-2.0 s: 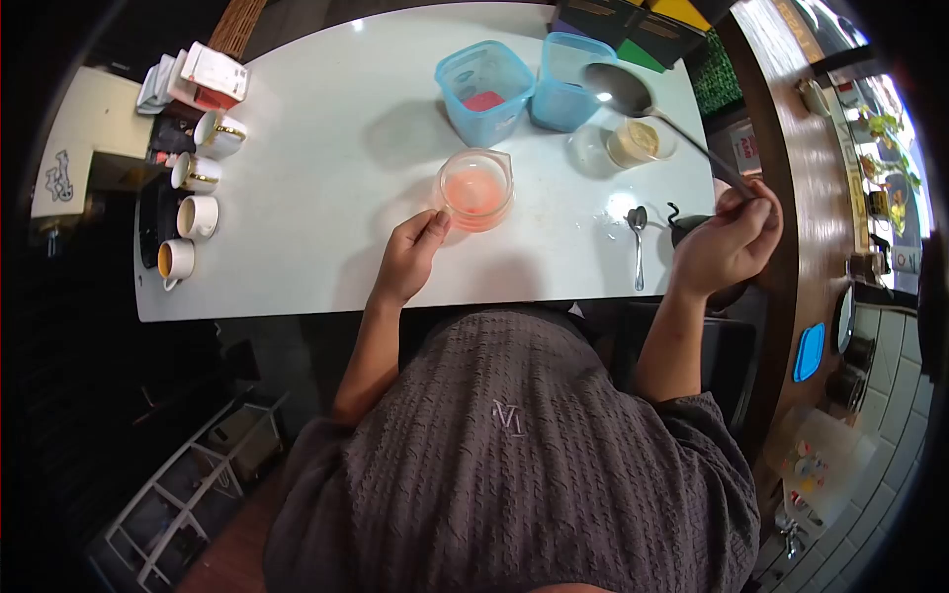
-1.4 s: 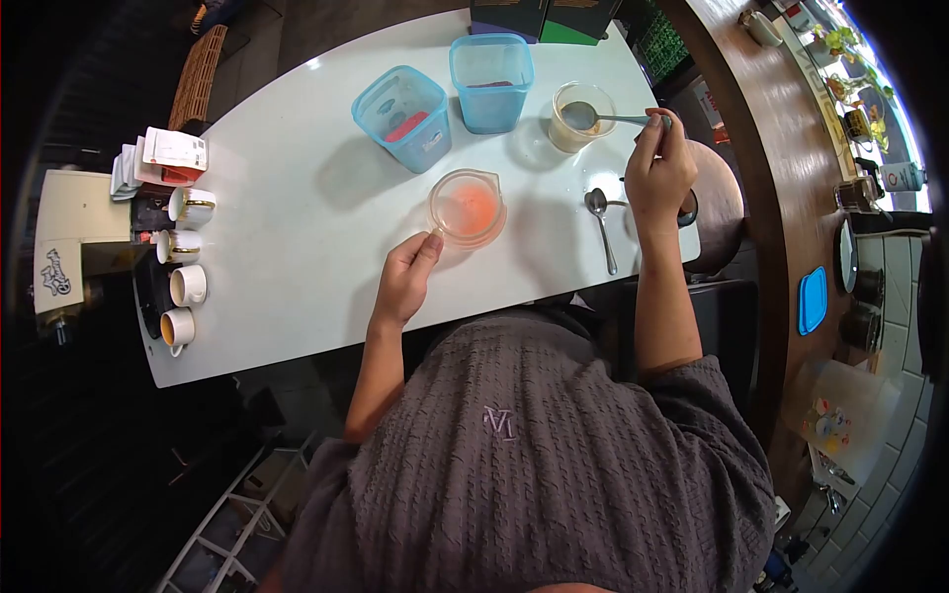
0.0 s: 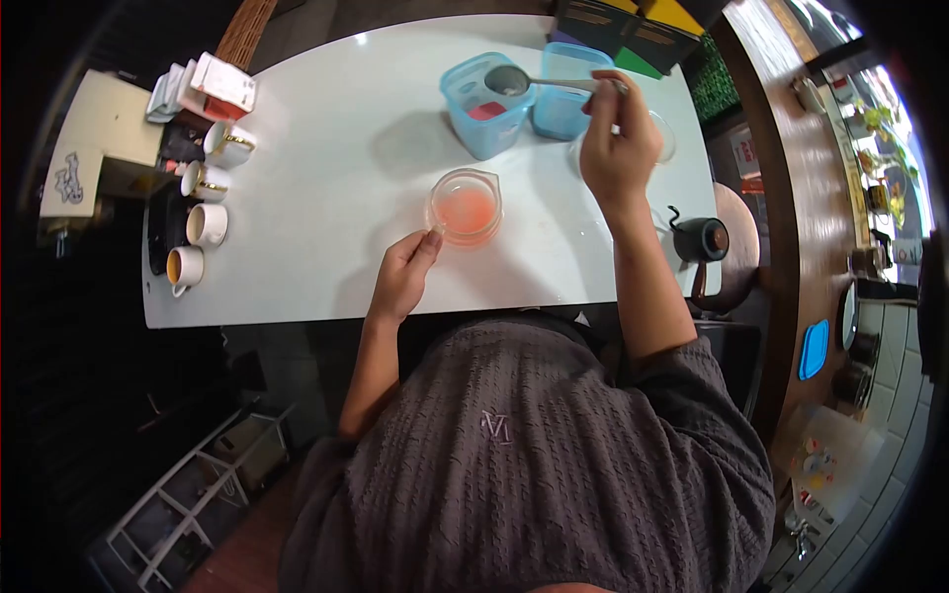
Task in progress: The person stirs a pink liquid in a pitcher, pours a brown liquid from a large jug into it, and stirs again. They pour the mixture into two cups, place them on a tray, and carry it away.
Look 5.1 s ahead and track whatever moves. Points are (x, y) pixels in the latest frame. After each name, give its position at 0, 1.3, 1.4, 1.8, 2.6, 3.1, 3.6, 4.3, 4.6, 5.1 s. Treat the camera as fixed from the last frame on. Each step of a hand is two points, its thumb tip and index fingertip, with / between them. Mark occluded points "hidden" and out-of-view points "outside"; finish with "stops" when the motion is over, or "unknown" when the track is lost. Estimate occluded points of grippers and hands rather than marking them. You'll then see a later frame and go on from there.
small glass pitcher: (464, 208) (443, 195) (449, 195) (507, 198) (541, 201) (594, 187) (584, 205) (591, 225) (605, 235) (607, 232)
large long-handled metal spoon: (549, 83) (530, 150) (533, 169) (714, 154) (694, 157) (692, 197) (697, 157) (684, 158) stops
left hand: (436, 228)/(436, 257) (412, 211)/(418, 241) (420, 211)/(423, 241) (472, 210)/(467, 239) (505, 209)/(496, 239) (566, 188)/(553, 215) (556, 208)/(546, 232) (565, 232)/(563, 249) (579, 234)/(566, 255) (580, 231)/(568, 251)
right hand: (604, 85)/(599, 73) (621, 166)/(612, 152) (611, 203)/(601, 190) (770, 190)/(764, 179) (750, 176)/(742, 171) (753, 257)/(749, 240) (752, 182)/(743, 173) (754, 206)/(754, 206) (712, 269)/(701, 279) (721, 275)/(705, 279)

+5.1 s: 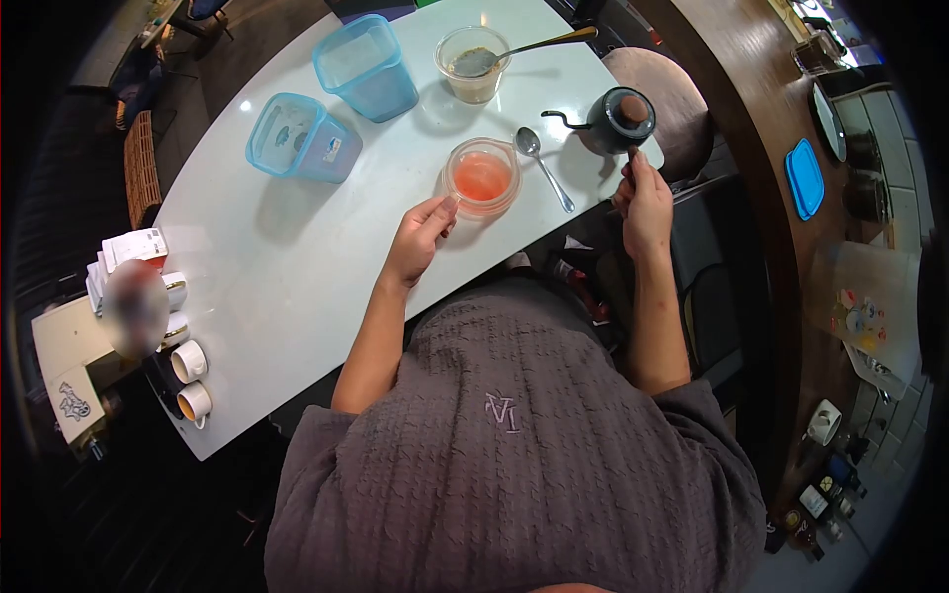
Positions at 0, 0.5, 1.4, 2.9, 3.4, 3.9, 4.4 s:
black gooseneck kettle: (620, 120) (618, 118) (588, 111) (608, 115) (601, 120) stops
left hand: (449, 196)/(451, 221) (452, 192)/(455, 219) (455, 190)/(459, 214) (442, 208)/(446, 235) (443, 207)/(455, 227) (441, 215)/(452, 235) (446, 211)/(450, 241)
right hand: (641, 149)/(623, 163) (645, 170)/(626, 187) (627, 168)/(608, 184) (642, 173)/(624, 182) (636, 179)/(618, 189) stops

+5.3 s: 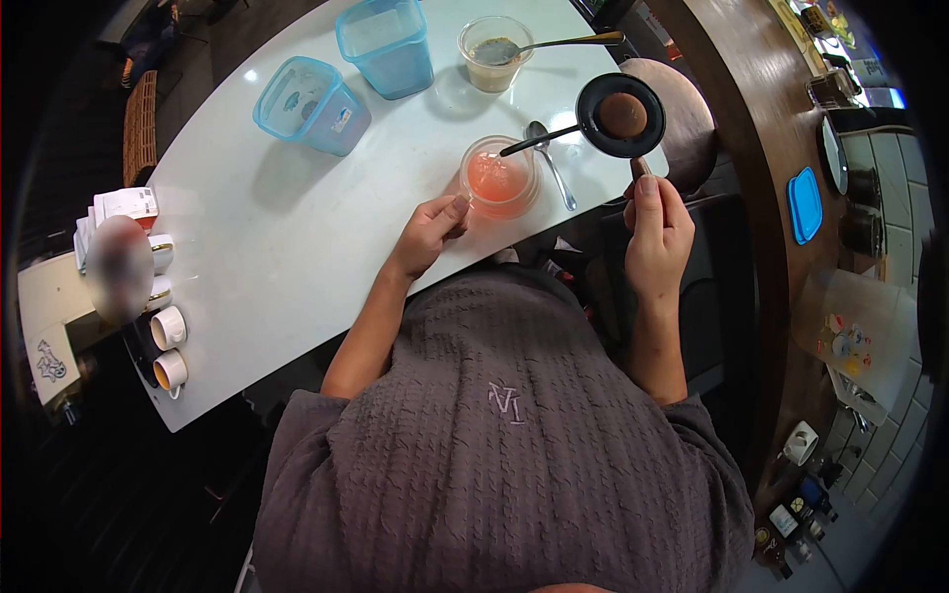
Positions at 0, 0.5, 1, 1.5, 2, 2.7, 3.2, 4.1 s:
small glass pitcher: (498, 176) (489, 173) (493, 163) (488, 160) (490, 162) (488, 166) (481, 166) (472, 168)
small metal spoon: (552, 163) (552, 163) (552, 163) (552, 163) (552, 163) (554, 161) (566, 159) (481, 148)
left hand: (459, 194)/(462, 223) (456, 192)/(455, 219) (457, 180)/(454, 212) (453, 178)/(448, 209) (456, 180)/(451, 211) (454, 182)/(445, 215) (453, 176)/(447, 208) (418, 189)/(426, 191)
right hand: (647, 176)/(627, 188) (653, 175)/(634, 188) (662, 167)/(636, 182) (648, 163)/(628, 177) (644, 162)/(619, 171) (570, 193)/(584, 193) (599, 179)/(602, 178) (505, 151)/(502, 140)

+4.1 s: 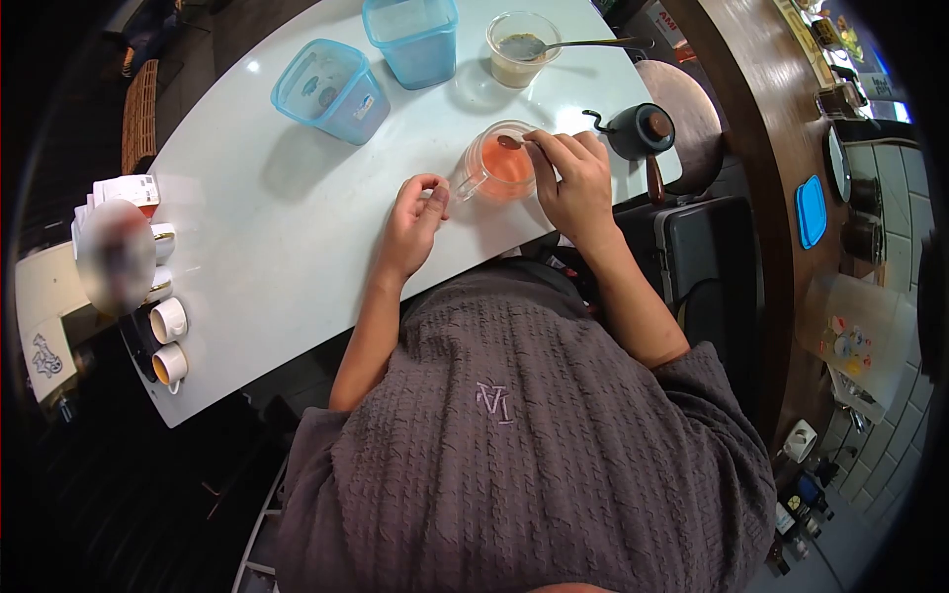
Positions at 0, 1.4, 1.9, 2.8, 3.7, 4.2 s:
small metal spoon: (519, 142) (502, 143) (502, 157) (517, 143) (503, 154) (504, 160)
right hand: (535, 147)/(532, 136) (518, 145)/(513, 140) (520, 143)/(516, 134) (530, 137)/(530, 133) (521, 142)/(518, 135) (522, 146)/(519, 139)

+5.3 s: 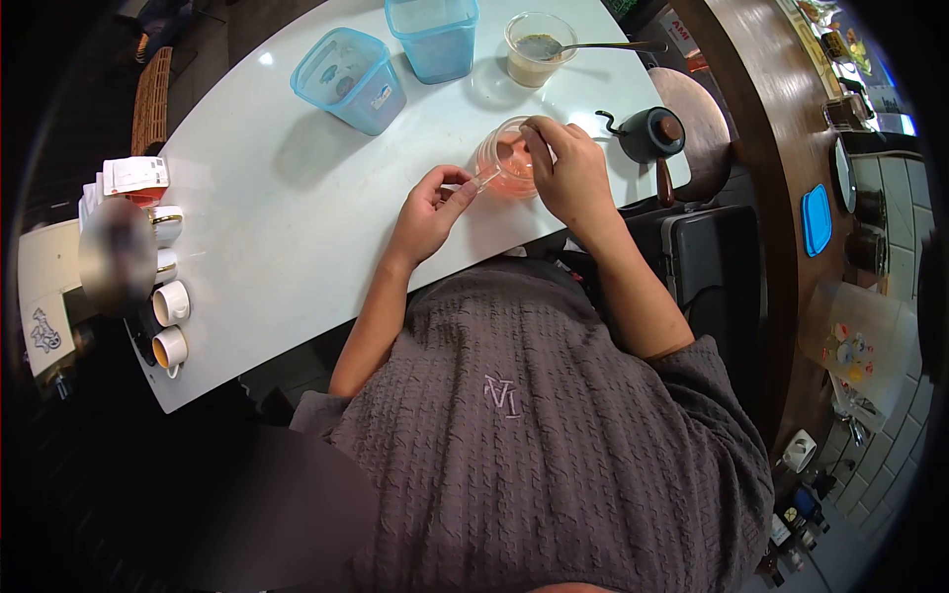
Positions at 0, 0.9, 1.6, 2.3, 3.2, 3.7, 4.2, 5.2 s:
small glass pitcher: (510, 159) (517, 157) (522, 157) (521, 157) (535, 153) (511, 204) (621, 270) (764, 334)
small metal spoon: (515, 142) (566, 151) (601, 171) (582, 157) stops
left hand: (474, 183)/(471, 178) (475, 171)/(476, 171) (475, 165)/(479, 171) (478, 173)/(477, 175) (499, 177)/(499, 201) (474, 221)/(470, 247) (571, 262)/(545, 291) (744, 320)/(716, 337)
right hand: (532, 133)/(532, 133) (595, 202)/(597, 187) (631, 200)/(629, 192) (608, 185)/(610, 185) (597, 194)/(601, 188) (602, 201)/(608, 195) (807, 381)/(813, 380) (900, 432)/(885, 406)

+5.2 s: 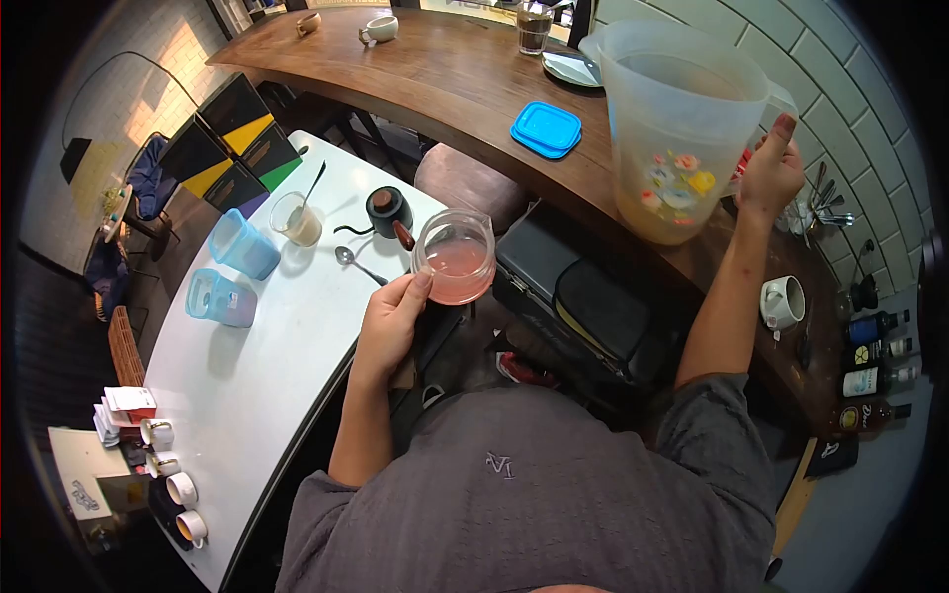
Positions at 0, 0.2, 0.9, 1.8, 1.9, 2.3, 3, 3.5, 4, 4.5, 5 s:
small glass pitcher: (454, 256) (447, 253) (451, 266) (448, 279) stops
large translucent plastic jug with floral print: (679, 133) (667, 150) (613, 217) (598, 226) (599, 225) (601, 231) (606, 234) stops
left hand: (420, 266)/(428, 298) (411, 262)/(423, 290) (426, 270)/(432, 302) (425, 286)/(442, 307) (423, 287)/(442, 306) (427, 289)/(446, 312) (430, 289)/(448, 313) (432, 290)/(450, 313) (433, 292)/(452, 315) (432, 289)/(451, 312) (435, 284)/(454, 311)
right hand: (792, 114)/(758, 135) (780, 96)/(756, 130) (709, 117)/(706, 136) (669, 119)/(685, 129) (669, 122)/(685, 131) (668, 125)/(685, 134) (668, 136)/(686, 132) (669, 134)/(684, 131) (672, 140)/(688, 137) stops

